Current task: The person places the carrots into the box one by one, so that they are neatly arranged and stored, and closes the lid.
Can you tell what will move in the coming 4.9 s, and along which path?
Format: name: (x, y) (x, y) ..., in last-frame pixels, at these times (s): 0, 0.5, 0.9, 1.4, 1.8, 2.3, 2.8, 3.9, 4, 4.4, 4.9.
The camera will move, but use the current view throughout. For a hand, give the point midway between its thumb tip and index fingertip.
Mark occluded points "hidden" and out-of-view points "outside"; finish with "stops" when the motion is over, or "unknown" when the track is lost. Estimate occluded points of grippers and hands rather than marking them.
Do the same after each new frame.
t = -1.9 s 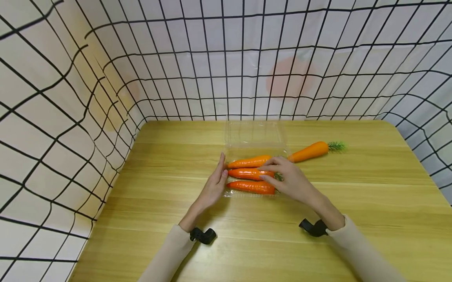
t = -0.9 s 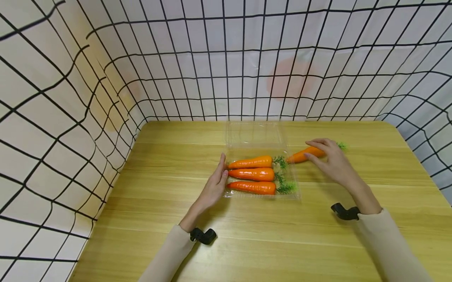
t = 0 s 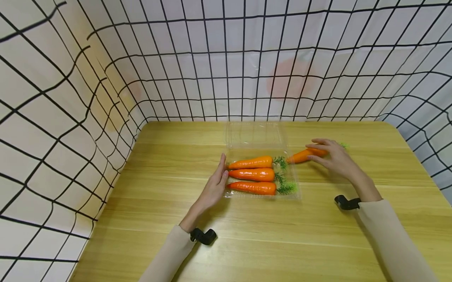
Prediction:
orange carrot with green top: (312, 154) (312, 154) (311, 155) (311, 156) (312, 156) (315, 155) (317, 149) (282, 160) (278, 160) (268, 168) (261, 177)
right hand: (310, 152) (310, 154) (310, 154) (312, 154) (312, 155) (316, 154) (319, 149) (284, 159) (280, 161) (271, 168) (262, 176)

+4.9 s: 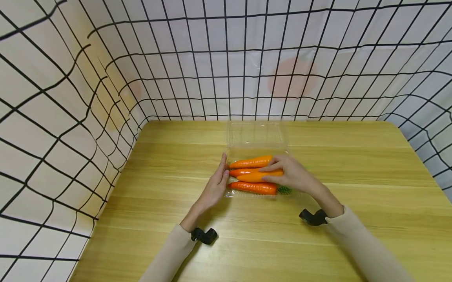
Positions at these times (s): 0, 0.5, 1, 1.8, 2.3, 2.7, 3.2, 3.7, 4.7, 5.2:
left hand: (230, 161) (230, 161) (230, 161) (230, 161) (230, 160) (230, 161) (230, 161) (230, 161) (213, 154) (207, 151)
right hand: (263, 175) (259, 177) (262, 174) (263, 176) (262, 175) (262, 176) (261, 176) (274, 162) (313, 148) (313, 152)

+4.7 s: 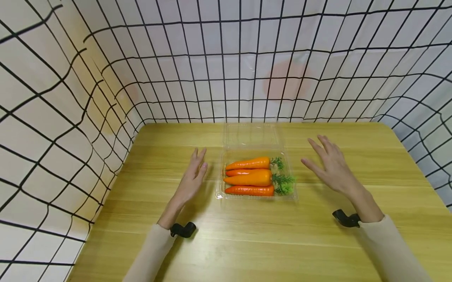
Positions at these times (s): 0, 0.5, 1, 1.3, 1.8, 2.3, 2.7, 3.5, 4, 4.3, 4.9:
right hand: (308, 150) (308, 153) (306, 157) (306, 158) (303, 156) (290, 145) (286, 138) (283, 134) (288, 126) (293, 122) (304, 122)

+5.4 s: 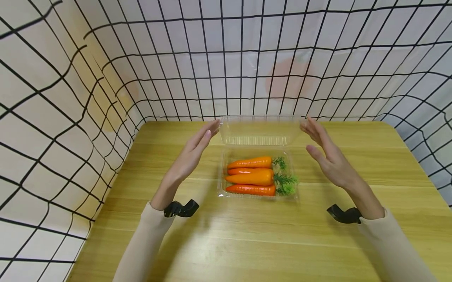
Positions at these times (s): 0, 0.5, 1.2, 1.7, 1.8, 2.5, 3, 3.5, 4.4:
orange carrot with green top: (255, 178) (255, 178) (254, 167) (254, 161) stops
left hand: (218, 126) (220, 142) (222, 156) (226, 164) (226, 165) (225, 165) (227, 166) (227, 167) (227, 170)
right hand: (310, 133) (310, 147) (305, 161) (299, 166) (298, 167) stops

